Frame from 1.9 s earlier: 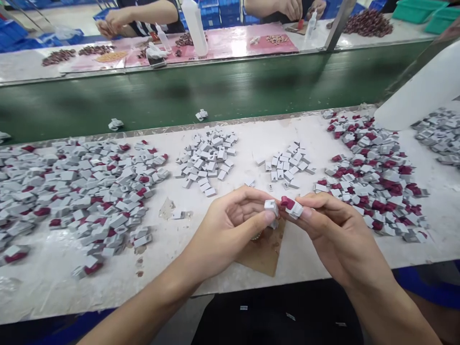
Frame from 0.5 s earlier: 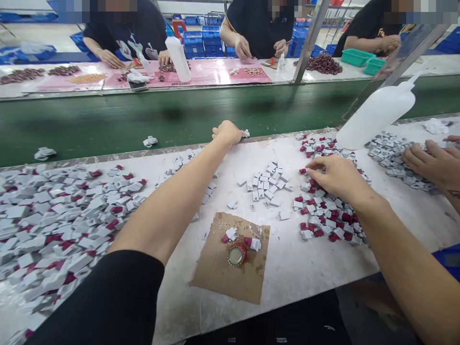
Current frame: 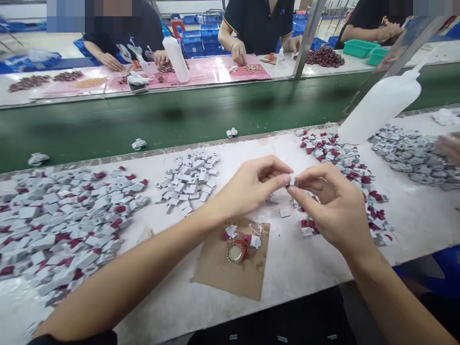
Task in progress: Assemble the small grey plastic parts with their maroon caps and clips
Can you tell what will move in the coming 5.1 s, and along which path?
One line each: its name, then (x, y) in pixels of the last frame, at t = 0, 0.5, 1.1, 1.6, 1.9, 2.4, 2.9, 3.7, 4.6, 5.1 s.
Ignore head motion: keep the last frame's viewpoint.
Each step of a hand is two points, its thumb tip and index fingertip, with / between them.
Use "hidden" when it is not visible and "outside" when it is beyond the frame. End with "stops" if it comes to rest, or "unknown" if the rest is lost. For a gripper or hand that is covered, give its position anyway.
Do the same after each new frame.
grey part with maroon cap: (292, 180) (284, 236) (258, 260) (239, 257) (263, 223) (269, 216) (274, 205) (247, 124) (211, 134) (211, 134)
grey part with maroon cap: hidden hidden hidden hidden hidden hidden hidden (300, 164) (271, 242) (268, 248)
small grey clip: hidden hidden (209, 222) (205, 219) (237, 216) (259, 210) (268, 200) hidden hidden hidden
left hand: (295, 180)/(296, 180) (213, 204)/(213, 203) (209, 222)/(210, 226) (206, 223)/(210, 218) (251, 225)/(244, 215) (273, 223)/(267, 210) (278, 210)/(276, 205) (246, 118)/(245, 123) (215, 204)/(216, 194) (212, 206)/(210, 206)
right hand: (293, 186)/(298, 182) (296, 243)/(292, 240) (273, 263)/(263, 261) (253, 262)/(243, 269) (277, 219)/(278, 214) (279, 213)/(280, 209) (279, 208)/(279, 204) (302, 167)/(299, 162) (289, 252)/(280, 245) (281, 254)/(275, 248)

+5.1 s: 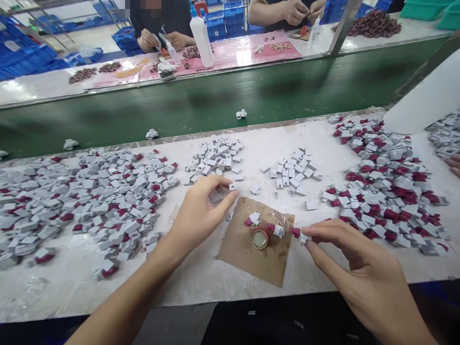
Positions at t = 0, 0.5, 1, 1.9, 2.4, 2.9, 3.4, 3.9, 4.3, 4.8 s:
grey part with maroon cap: (300, 235) (268, 242) (265, 245) (314, 218) (324, 207) (281, 145) (254, 105) stops
grey part with maroon cap: hidden hidden hidden hidden hidden (354, 167) (361, 151) (320, 223) (311, 237) (313, 235)
small grey clip: (233, 187) (213, 210) (202, 225) (286, 204) (299, 203) hidden hidden hidden hidden hidden
left hand: (235, 189)/(233, 189) (210, 212)/(217, 208) (200, 228)/(203, 229) (296, 211)/(291, 202) (309, 211)/(308, 205) unknown
right hand: (307, 244)/(301, 237) (281, 246)/(268, 242) (281, 250)/(266, 248) (311, 211)/(311, 201) (314, 210)/(308, 202) (347, 170)/(346, 171) (340, 160)/(353, 152) (311, 229)/(311, 215) (313, 242)/(310, 235) (314, 241)/(314, 232)

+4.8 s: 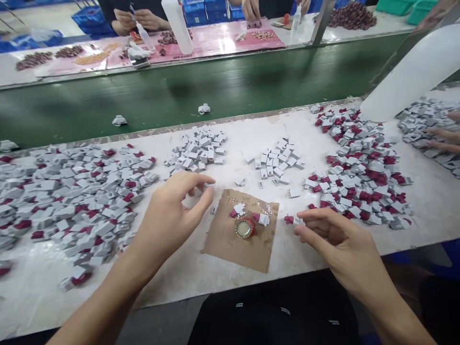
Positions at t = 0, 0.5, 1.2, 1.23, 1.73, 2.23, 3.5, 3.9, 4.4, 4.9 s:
grey part with maroon cap: (294, 220) (287, 219) (250, 230) (251, 229) (278, 197) (287, 199) hidden (176, 112) stops
grey part with maroon cap: hidden hidden hidden hidden hidden hidden (326, 119) (323, 115) (298, 179) (288, 222)
small grey clip: (210, 186) (199, 219) (221, 205) (222, 205) (264, 194) (275, 196) hidden hidden hidden hidden
left hand: (212, 189)/(214, 189) (198, 225)/(202, 218) (230, 210)/(228, 203) (232, 209)/(229, 202) (272, 201)/(272, 192) (281, 202)/(287, 200) unknown
right hand: (296, 227)/(296, 219) (291, 224)/(291, 217) (260, 234)/(249, 235) (261, 232)/(251, 232) (284, 197)/(284, 189) (290, 203)/(289, 198) (323, 127)/(317, 129) (316, 125)/(310, 120) (299, 192)/(296, 178) (296, 229)/(290, 226)

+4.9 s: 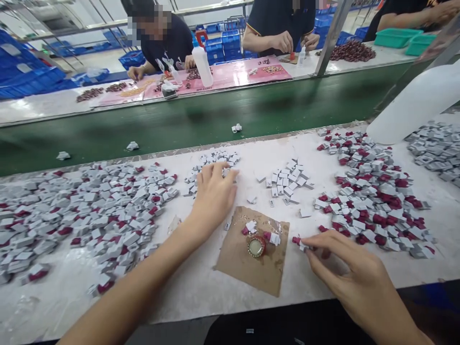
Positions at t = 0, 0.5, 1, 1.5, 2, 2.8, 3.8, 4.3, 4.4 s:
grey part with maroon cap: (300, 242) (281, 246) (260, 250) (279, 232) (289, 228) (313, 222) (227, 137) stops
grey part with maroon cap: hidden hidden hidden hidden hidden hidden (333, 175) (308, 216) (307, 225)
small grey clip: hidden (227, 203) (215, 241) (258, 223) (277, 220) (299, 217) hidden hidden hidden
left hand: (231, 185)/(237, 178) (226, 205)/(230, 205) (216, 242)/(218, 237) (269, 231)/(268, 220) (288, 230)/(290, 225) (310, 226)/(312, 223) (288, 146)/(293, 139) (310, 207)/(307, 215) (312, 222)/(308, 231)
right hand: (309, 250)/(302, 247) (294, 252)/(281, 247) (272, 254)/(257, 255) (292, 227)/(292, 224) (298, 226)/(298, 221) (312, 226)/(310, 221) (334, 171)/(342, 166) (319, 221)/(310, 211) (317, 230)/(305, 223)

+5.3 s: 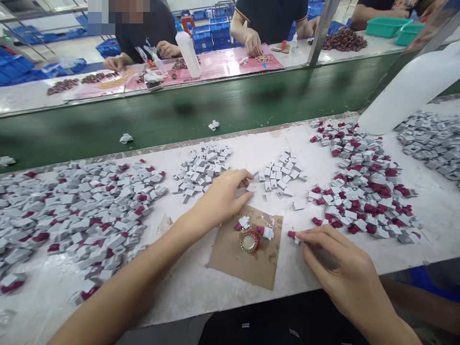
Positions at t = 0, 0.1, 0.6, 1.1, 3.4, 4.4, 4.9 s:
grey part with maroon cap: (295, 237) (295, 237) (303, 241) (244, 253) hidden (223, 128) (223, 128)
grey part with maroon cap: hidden hidden hidden hidden (313, 134) (308, 241) (251, 243)
small grey clip: hidden hidden (238, 177) (229, 194) hidden hidden hidden
small grey clip: hidden hidden hidden hidden hidden (236, 181) (240, 191)
left hand: (250, 192)/(252, 185) (255, 188)/(254, 179) (235, 179)/(242, 179) (228, 198)/(235, 194) unknown
right hand: (304, 243)/(296, 242) (304, 242)/(296, 241) (306, 244)/(300, 241) (266, 246)/(255, 251) (311, 138)/(305, 138) (313, 251)/(303, 245) (266, 248)/(250, 250)

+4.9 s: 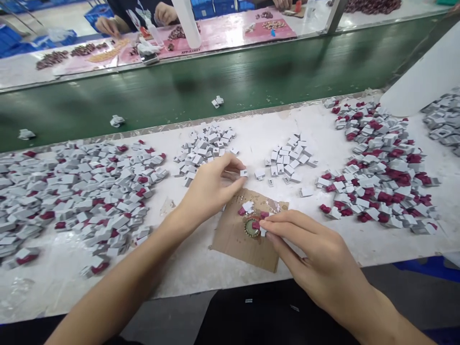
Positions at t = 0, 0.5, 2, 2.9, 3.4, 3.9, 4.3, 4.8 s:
grey part with maroon cap: (260, 227) (277, 209) (247, 96) (204, 101) stops
grey part with maroon cap: hidden hidden (329, 117) (293, 219) (273, 228) (259, 229) (255, 229) (289, 193)
small grey clip: (244, 173) (261, 173) hidden hidden hidden hidden hidden hidden
small grey clip: hidden hidden hidden hidden (215, 195) (209, 204) (214, 207) (263, 188)
left hand: (247, 178)/(245, 174) (270, 183)/(263, 173) (257, 80)/(251, 75) (214, 193)/(219, 185) (214, 195)/(215, 186) (210, 203)/(213, 206) (214, 211)/(216, 205) (272, 199)/(269, 187)
right hand: (272, 232)/(255, 234) (287, 213)/(280, 204) (328, 123)/(324, 119) (301, 225)/(297, 223) (285, 232)/(277, 233) (270, 231)/(261, 235) (266, 232)/(260, 246) (295, 195)/(298, 193)

